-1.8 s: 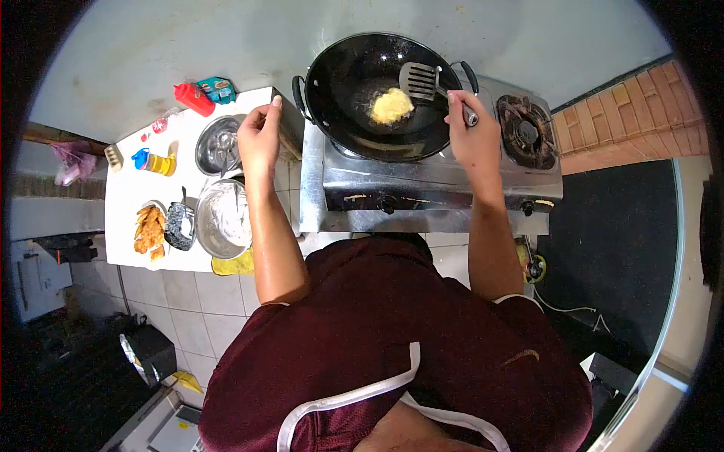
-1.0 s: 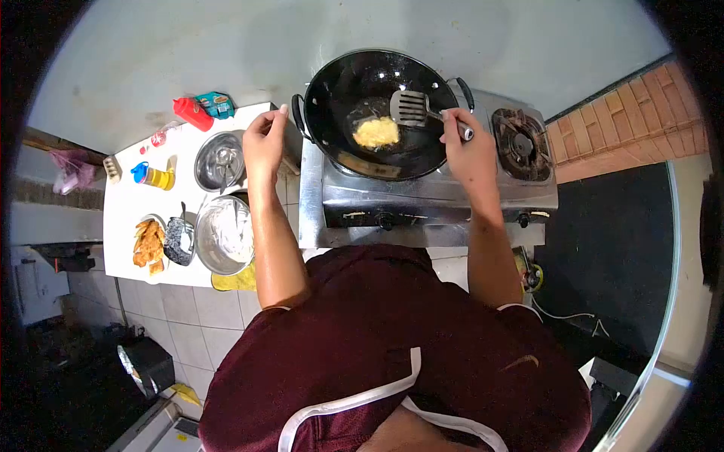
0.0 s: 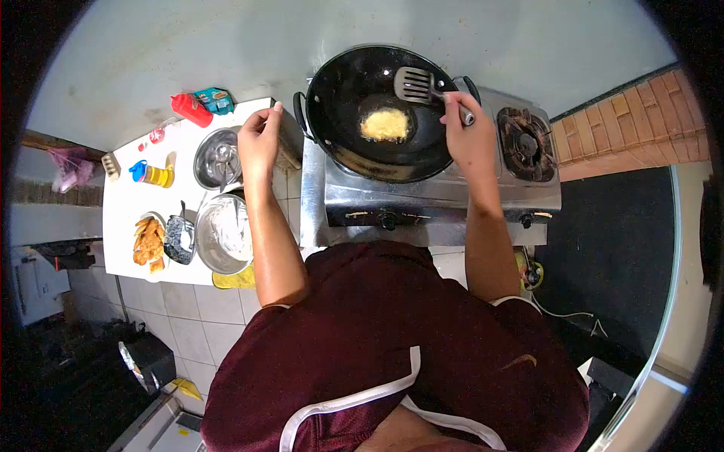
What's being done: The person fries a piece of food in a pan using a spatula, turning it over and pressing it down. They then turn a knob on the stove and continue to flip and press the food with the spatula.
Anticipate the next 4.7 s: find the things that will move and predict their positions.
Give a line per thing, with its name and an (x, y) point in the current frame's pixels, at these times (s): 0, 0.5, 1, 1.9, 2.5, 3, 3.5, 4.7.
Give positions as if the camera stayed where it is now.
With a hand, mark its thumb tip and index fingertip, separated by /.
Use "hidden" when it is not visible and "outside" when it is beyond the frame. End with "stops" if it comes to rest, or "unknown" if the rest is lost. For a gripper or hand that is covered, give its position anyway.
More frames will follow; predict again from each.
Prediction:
slotted metal spatula: (433, 93) (411, 94) (428, 91) (424, 110) (416, 110) (411, 111) (407, 114) (410, 109)
golden battered fritter: (385, 124) (388, 125) (398, 120) (406, 101) (401, 105) (397, 108) (394, 111) (392, 124)
right hand: (449, 94)/(447, 96) (428, 92)/(427, 95) (444, 90)/(444, 92) (441, 102)/(441, 106) (434, 104)/(433, 107) (434, 102)/(430, 107) (430, 105)/(427, 110) (430, 111)/(429, 112)

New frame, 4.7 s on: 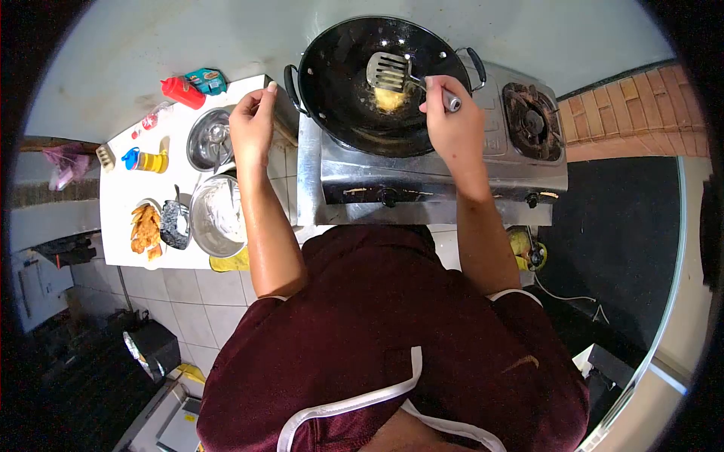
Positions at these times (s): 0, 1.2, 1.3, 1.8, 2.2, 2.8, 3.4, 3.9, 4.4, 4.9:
slotted metal spatula: (409, 78) (442, 69) (431, 73) (443, 77) (447, 80) (430, 86) (417, 93) (426, 87) (424, 94) (441, 76)
golden battered fritter: (390, 95) (391, 85) (390, 89) (387, 90) (393, 90) (372, 94) (361, 107) (383, 92) (381, 98) (389, 94)
left hand: (273, 83)/(274, 92) (277, 82)/(277, 91) (276, 80)/(278, 89) (277, 82)/(279, 89) (270, 92)/(272, 100) (254, 90)/(259, 96) (252, 84)/(257, 93) (261, 82)/(262, 89) (267, 80)/(270, 87) (269, 81)/(271, 90)
right hand: (432, 81)/(430, 82) (462, 75)/(461, 76) (458, 79)/(456, 80) (465, 84)/(462, 83) (462, 78)/(463, 79) (462, 69)/(454, 76) (459, 87)/(449, 91) (447, 88)/(446, 88) (448, 95)/(445, 94) (459, 89)/(456, 85)

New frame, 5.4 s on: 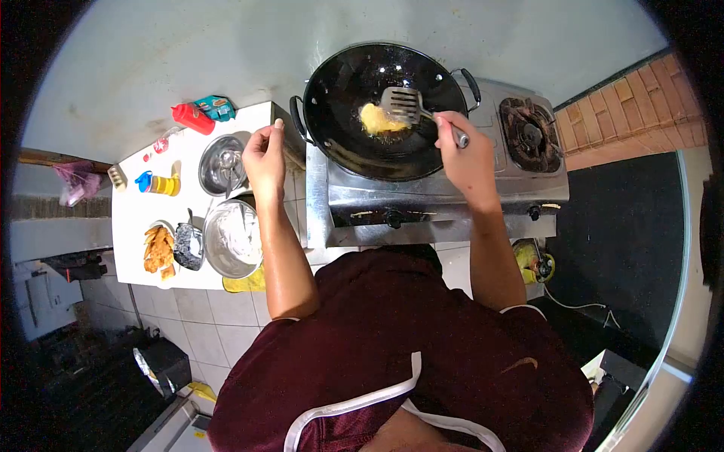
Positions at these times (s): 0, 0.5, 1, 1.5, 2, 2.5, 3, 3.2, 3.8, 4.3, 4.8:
slotted metal spatula: (423, 112) (427, 105) (414, 113) (426, 109) (440, 110) (457, 140) (454, 150) (452, 151) (451, 146) (447, 122) (436, 128)
golden battered fritter: (382, 119) (389, 120) (387, 118) (391, 115) (392, 118) (413, 118) (406, 111) (405, 111) (407, 108) (405, 106) (393, 107)
left hand: (278, 119)/(282, 127) (279, 119)/(282, 126) (275, 117)/(277, 123) (278, 115)/(279, 121) (281, 107)/(283, 115) (316, 80)/(317, 89) (359, 75)/(356, 84) (375, 77)/(372, 85) (340, 103)/(340, 110) (296, 96)/(300, 107) (279, 96)/(282, 106)
right hand: (442, 120)/(439, 116) (442, 121)/(441, 117) (432, 126)/(431, 121) (440, 121)/(439, 116) (458, 131)/(457, 123) (467, 176)/(465, 160) (469, 180)/(479, 162) (468, 185)/(478, 165) (470, 190)/(475, 158) (463, 141)/(465, 126) (460, 128)/(461, 123)

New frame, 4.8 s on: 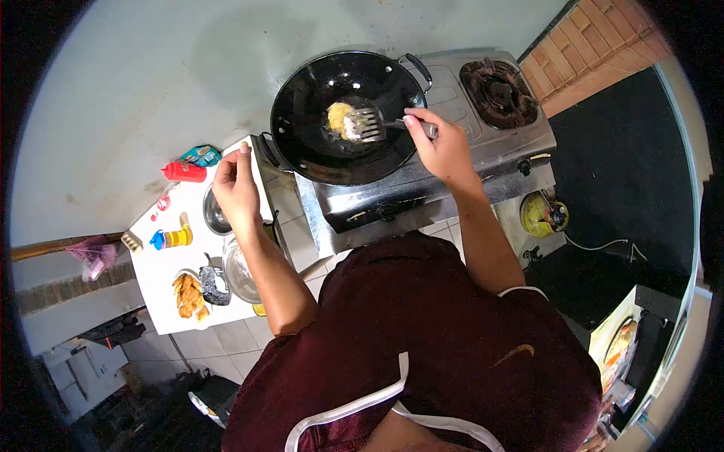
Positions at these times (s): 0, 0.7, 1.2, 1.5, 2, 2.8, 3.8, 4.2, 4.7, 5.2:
slotted metal spatula: (388, 124) (386, 99) (386, 109) (379, 110) (368, 111) (374, 110) (369, 122) (371, 118) (390, 111) (394, 96)
golden battered fritter: (343, 120) (348, 121) (347, 131) (333, 137) (318, 137) (335, 126) (326, 126) (332, 124) (347, 115) (357, 115)
left hand: (243, 144)/(250, 150) (240, 151)/(247, 157) (236, 166)/(243, 171) (232, 176)/(240, 181) (238, 173)/(245, 179) (243, 150)/(247, 154) (261, 145)/(264, 155) (263, 143)/(264, 155) (265, 149)/(264, 156) (261, 150)/(261, 158)
right hand: (408, 118)/(410, 112) (401, 101)/(405, 96) (397, 83)/(407, 92) (400, 77)/(404, 92) (404, 79)/(404, 96) (398, 103)/(403, 104) (388, 121)/(391, 121) (384, 101)/(387, 107) (401, 119)/(406, 103) (415, 101)/(409, 98)

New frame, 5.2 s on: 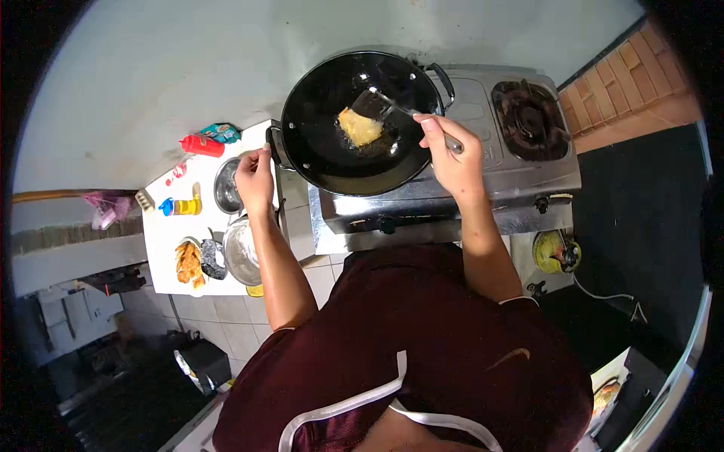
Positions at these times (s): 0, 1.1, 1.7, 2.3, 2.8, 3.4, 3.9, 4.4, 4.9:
slotted metal spatula: (403, 111) (377, 110) (397, 97) (384, 97) (372, 105) (387, 115) (394, 94) (389, 111) (393, 112)
golden battered fritter: (360, 127) (357, 127) (352, 133) (345, 142) (352, 133) (345, 133) (343, 139) (337, 137) (343, 140)
left hand: (266, 144)/(267, 151) (264, 148)/(267, 154) (254, 155)/(258, 161) (252, 163)/(258, 167) (257, 161)/(261, 165) (251, 145)/(255, 149) (255, 140)/(259, 143) stops
right hand: (423, 121)/(420, 115) (391, 114)/(392, 112) (413, 80)/(416, 86) (398, 77)/(403, 82) (396, 95)/(395, 89) (410, 107)/(409, 104) (419, 94)/(421, 94) (413, 83)/(417, 93) (415, 83)/(418, 93)

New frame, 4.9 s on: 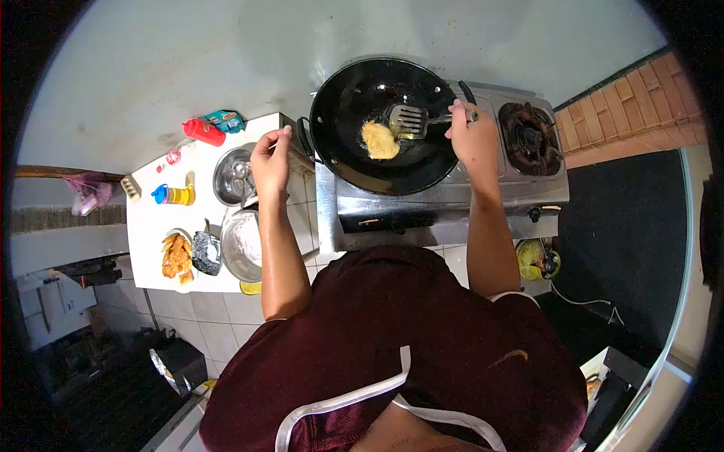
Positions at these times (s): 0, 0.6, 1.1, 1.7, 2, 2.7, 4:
slotted metal spatula: (430, 121) (434, 110) (424, 112) (426, 109) (423, 113) (417, 125) (455, 114)
golden battered fritter: (380, 140) (381, 138) (392, 125) (390, 128) (398, 123) (394, 118) (385, 129)
right hand: (456, 99)/(453, 108) (460, 103)/(455, 108) (444, 112)/(443, 114) (444, 114)/(442, 111) (438, 120)/(436, 115) (435, 132)/(433, 130) (487, 122)/(482, 115)

